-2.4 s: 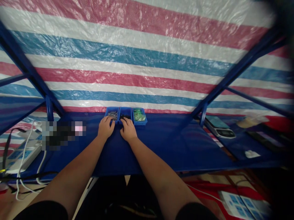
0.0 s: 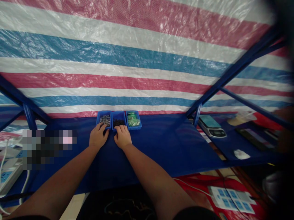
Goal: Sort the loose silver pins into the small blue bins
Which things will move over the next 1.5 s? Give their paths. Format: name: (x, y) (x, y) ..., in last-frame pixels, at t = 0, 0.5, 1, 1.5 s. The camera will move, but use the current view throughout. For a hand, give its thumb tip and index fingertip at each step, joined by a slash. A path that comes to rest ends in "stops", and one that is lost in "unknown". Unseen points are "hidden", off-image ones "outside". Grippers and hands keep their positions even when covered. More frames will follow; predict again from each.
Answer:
right hand: (117, 135)/(114, 128) (117, 135)/(115, 128) (117, 135)/(115, 128) (120, 140)/(118, 129)

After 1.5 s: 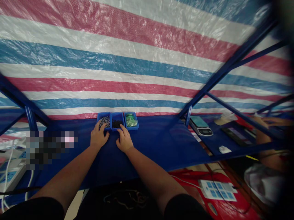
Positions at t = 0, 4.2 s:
right hand: (120, 139)/(117, 129) (157, 135)/(162, 138)

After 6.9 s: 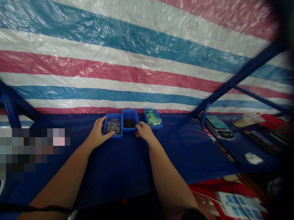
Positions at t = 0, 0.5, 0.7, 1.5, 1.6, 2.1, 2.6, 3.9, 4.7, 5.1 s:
small blue bin: (113, 125) (116, 128) (118, 130) (120, 134) (121, 134) (121, 133) (121, 133) (107, 124) stops
small blue bin: (130, 120) (131, 111) (130, 110) (120, 117) (120, 117) (124, 114) (125, 114) (131, 119) stops
bunch of silver pins: (113, 126) (116, 129) (118, 131) (121, 135) (121, 136) (121, 134) (121, 134) (107, 126) stops
bunch of small black parts: (130, 123) (132, 114) (131, 114) (121, 130) (121, 132) (121, 131) (121, 131) (107, 124) stops
left hand: (113, 132)/(107, 117) (115, 136)/(111, 120) (116, 136)/(114, 123) (117, 137)/(113, 119) (117, 137)/(113, 118) (117, 137)/(113, 118) (117, 137)/(119, 131) (102, 127)/(98, 129) (100, 124)/(93, 123) (99, 123)/(94, 119)
right hand: (135, 125)/(138, 128) (136, 121)/(141, 124) (134, 123)/(140, 125) (128, 128)/(135, 131) (128, 127)/(135, 130) (130, 125)/(137, 129) (131, 126)/(138, 129) (135, 120)/(139, 120) (130, 124)/(134, 121) (131, 124)/(135, 123)

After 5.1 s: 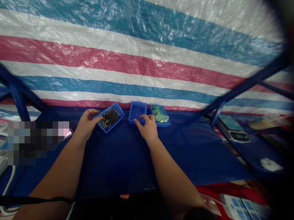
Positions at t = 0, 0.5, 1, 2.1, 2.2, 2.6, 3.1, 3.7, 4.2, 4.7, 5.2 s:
small blue bin: (110, 117) (107, 119) (106, 120) (113, 119) (114, 119) (115, 120) (118, 123) (122, 126) (121, 128) (124, 130) (124, 128)
bunch of silver pins: (109, 119) (106, 120) (105, 121) (109, 126) (109, 128) (108, 135) (109, 139) (110, 140) stops
bunch of small black parts: (110, 117) (107, 119) (106, 120) hidden hidden (110, 137) (111, 141) hidden hidden hidden hidden
left hand: (103, 117)/(98, 112) (96, 118)/(96, 113) (95, 118)/(96, 114) (108, 118)/(105, 119) (109, 119)/(107, 119) (112, 122)/(108, 115) (115, 125)/(110, 122) (118, 129)/(114, 123) (117, 133)/(114, 123) (120, 136)/(118, 125) (120, 134)/(117, 122)
right hand: (136, 120)/(140, 119) (139, 120)/(143, 122) (137, 121)/(143, 115) (111, 139)/(107, 129) (112, 139)/(108, 128) (111, 140)/(110, 127) (110, 144)/(114, 127) (110, 146)/(117, 131) (110, 146)/(117, 133) (110, 145)/(118, 132) (111, 145)/(118, 131)

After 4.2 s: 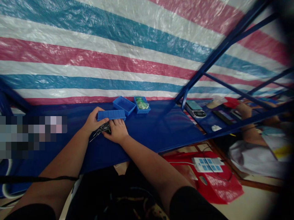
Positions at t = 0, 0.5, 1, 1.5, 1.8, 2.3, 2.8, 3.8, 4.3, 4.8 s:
small blue bin: (111, 115) (114, 116) (114, 114) (112, 113) (105, 110) (100, 108) (95, 108) (105, 111) (100, 106) (99, 105)
bunch of silver pins: (102, 130) (104, 130) (103, 130) (103, 129) (103, 128) (104, 129) (106, 127) (112, 127) stops
left hand: (109, 119)/(105, 112) (112, 121)/(108, 113) (111, 119)/(107, 111) (110, 117)/(106, 110) (103, 110)/(98, 106) (92, 104)/(86, 104) (84, 106)/(83, 106) (105, 119)/(101, 115) (100, 113)/(94, 113) (107, 115)/(105, 116)
right hand: (104, 132)/(108, 121) (103, 132)/(109, 120) (104, 131)/(109, 119) (104, 132)/(109, 121) (104, 132)/(108, 121) (104, 134)/(108, 122) (112, 124)/(116, 117) (126, 118)/(125, 113) (123, 114)/(124, 112) (121, 113)/(122, 109)

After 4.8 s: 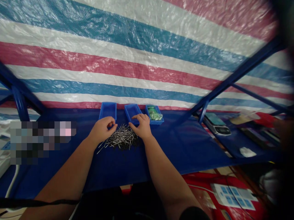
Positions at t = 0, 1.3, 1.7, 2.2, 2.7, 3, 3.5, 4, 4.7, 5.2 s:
small blue bin: (133, 114) (131, 113) (129, 114) (125, 113) (125, 113) (128, 113) stops
blue bin of green bags: (154, 114) (154, 114) (154, 114) (154, 114) (154, 114) (154, 114) (146, 113) (141, 113) (152, 116) (154, 118)
left hand: (116, 125)/(114, 126) (120, 129)/(120, 126) (120, 131)/(120, 128) (104, 118)/(100, 116) (105, 119)/(99, 115) (105, 119)/(99, 115) (106, 119)/(101, 115) (109, 119)/(103, 114) (108, 119)/(101, 115) (113, 144)/(110, 129)
right hand: (130, 122)/(132, 118) (133, 122)/(132, 119) (133, 123)/(130, 121) (131, 124)/(129, 120) (134, 121)/(134, 115) (161, 116)/(165, 112) (151, 117)/(153, 113) (145, 117)/(148, 118) (160, 117)/(161, 120) (159, 126)/(161, 127)

